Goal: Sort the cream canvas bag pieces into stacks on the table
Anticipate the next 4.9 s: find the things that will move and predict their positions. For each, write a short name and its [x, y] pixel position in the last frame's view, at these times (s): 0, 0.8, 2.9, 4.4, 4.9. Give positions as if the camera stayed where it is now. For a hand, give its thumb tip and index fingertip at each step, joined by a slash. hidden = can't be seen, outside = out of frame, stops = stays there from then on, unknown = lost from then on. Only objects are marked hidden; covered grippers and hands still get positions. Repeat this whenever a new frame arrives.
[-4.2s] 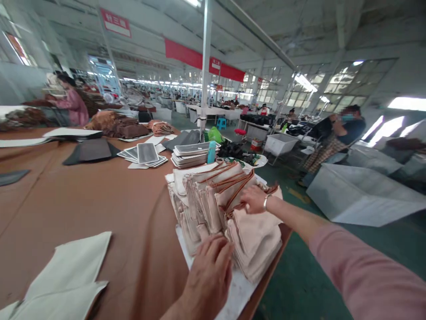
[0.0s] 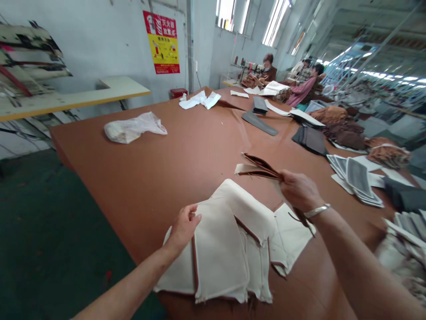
cream canvas bag piece: [273, 179] [256, 179] outside hidden hidden
cream canvas bag piece: [248, 210] [252, 203] hidden hidden hidden
cream canvas bag piece: [218, 249] [223, 249] [207, 258] stops
cream canvas bag piece: [176, 269] [176, 269] hidden [221, 217] [221, 217]
left hand: [200, 215]/[198, 208] [206, 250]/[195, 239] unknown
right hand: [279, 181]/[276, 181] [268, 195]/[269, 197] outside unknown

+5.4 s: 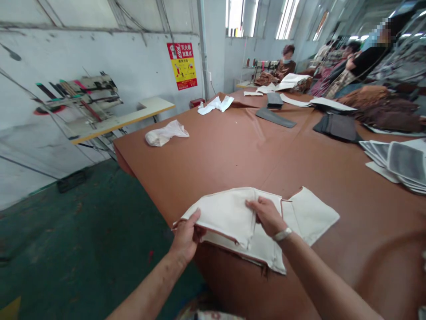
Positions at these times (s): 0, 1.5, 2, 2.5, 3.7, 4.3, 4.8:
cream canvas bag piece: [223, 215] hidden [210, 202] [226, 221] [268, 226] [381, 292] [396, 300]
cream canvas bag piece: [233, 244] [233, 215] [258, 238] hidden hidden hidden hidden
cream canvas bag piece: [270, 209] [270, 209] [269, 215] [276, 222] hidden hidden hidden
cream canvas bag piece: [290, 218] [290, 218] [290, 218] [290, 218] [290, 218] [263, 212] [291, 304]
right hand: [244, 202]/[246, 206] [264, 217]/[261, 217] [280, 240]/[281, 241] [294, 231]/[292, 235] [281, 229]/[266, 208] [422, 302]/[409, 279] [417, 299]/[392, 269]

